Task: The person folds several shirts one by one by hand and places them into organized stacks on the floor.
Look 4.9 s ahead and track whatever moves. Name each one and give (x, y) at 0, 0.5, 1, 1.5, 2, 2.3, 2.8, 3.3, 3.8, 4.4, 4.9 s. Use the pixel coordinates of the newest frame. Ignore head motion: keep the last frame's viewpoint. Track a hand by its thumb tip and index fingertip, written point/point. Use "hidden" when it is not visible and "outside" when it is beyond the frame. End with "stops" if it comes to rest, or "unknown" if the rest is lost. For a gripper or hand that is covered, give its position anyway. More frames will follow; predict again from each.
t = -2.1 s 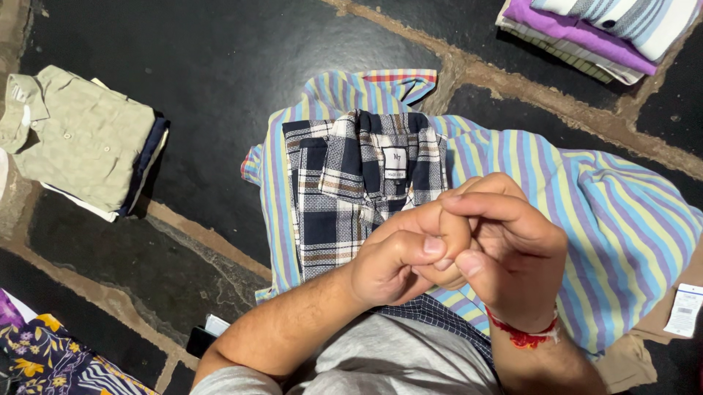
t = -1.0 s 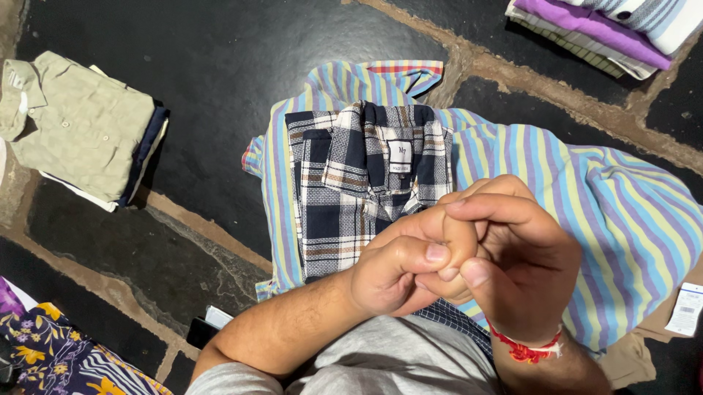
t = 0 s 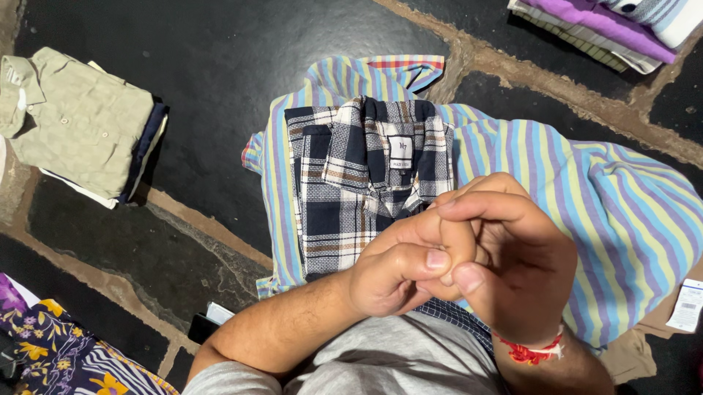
navy and white plaid shirt: (369, 189) (369, 189) (369, 189) (369, 189) (389, 178) (443, 161) (416, 178) (399, 179) (404, 167) outside outside
stack of white striped and purple shirts: (610, 24) (610, 24) (610, 24) (610, 24) (610, 24) (610, 24) (610, 24) outside outside outside outside
left hand: (436, 257)/(434, 280) (428, 246)/(430, 275) (428, 267)/(430, 289) (409, 207)/(406, 197) (346, 191)/(305, 153) (365, 177)/(348, 119) (366, 179)/(345, 120) (339, 156)/(349, 156) (353, 170)/(354, 157) (576, 131)/(601, 58) (577, 119)/(621, 60)
right hand: (458, 264)/(456, 214) (457, 251)/(452, 211) (458, 275)/(454, 217) (423, 191)/(440, 148) (416, 168)/(430, 114) (515, 156)/(501, 102) outside outside outside (609, 98)/(539, 72) (605, 74)/(552, 67)

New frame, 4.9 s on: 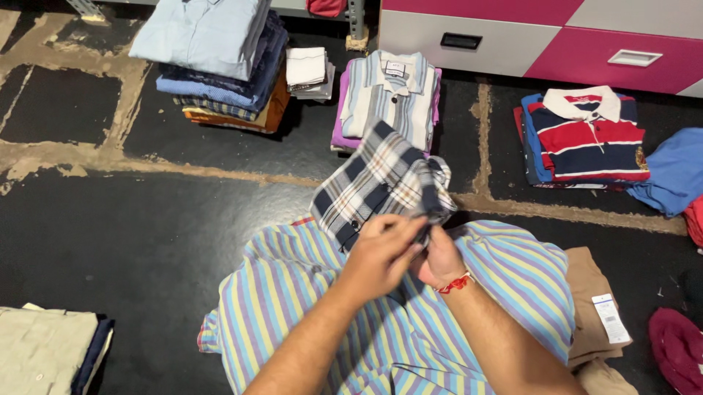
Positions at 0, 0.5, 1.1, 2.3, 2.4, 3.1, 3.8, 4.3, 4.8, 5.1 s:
navy and white plaid shirt: (382, 189) (389, 192) (401, 237) (383, 99) (381, 96) (385, 101) (364, 108) stops
folded olive shirt with navy garment beneath: (46, 351) (46, 351) (46, 351) (46, 351) (46, 351) (46, 351) (46, 351) (46, 351) outside outside
left hand: (416, 251)/(417, 217) (412, 261)/(389, 203) (316, 196)/(363, 192) (344, 88)/(340, 90) (341, 80)/(335, 81) (345, 94)/(337, 82) (140, 288)/(102, 270) outside outside outside
right hand: (434, 214)/(403, 216) (401, 251)/(387, 217) (451, 207)/(439, 190) (416, 103)/(428, 110) (416, 99)/(428, 107) (379, 112)/(390, 90) (326, 183)/(327, 170) (346, 212)/(346, 201) (352, 216)/(355, 205) (353, 215)/(358, 207)

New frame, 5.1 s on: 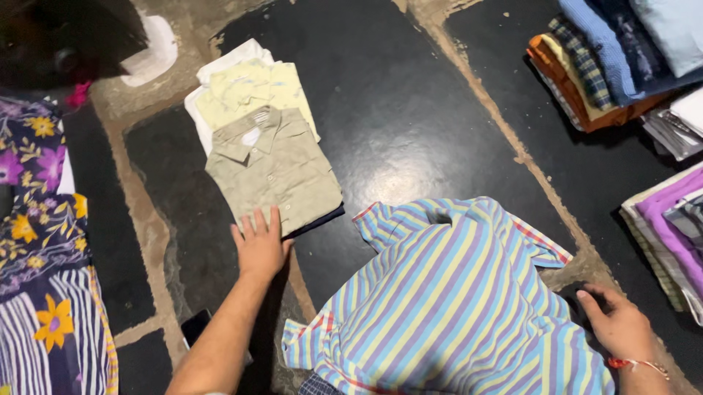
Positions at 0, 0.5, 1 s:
folded olive shirt with navy garment beneath: (275, 173) (271, 183) (348, 198)
left hand: (287, 241)/(277, 206) (313, 230)/(300, 196) (696, 202)/(648, 166)
right hand: (581, 297)/(590, 292) (619, 306)/(621, 315) outside

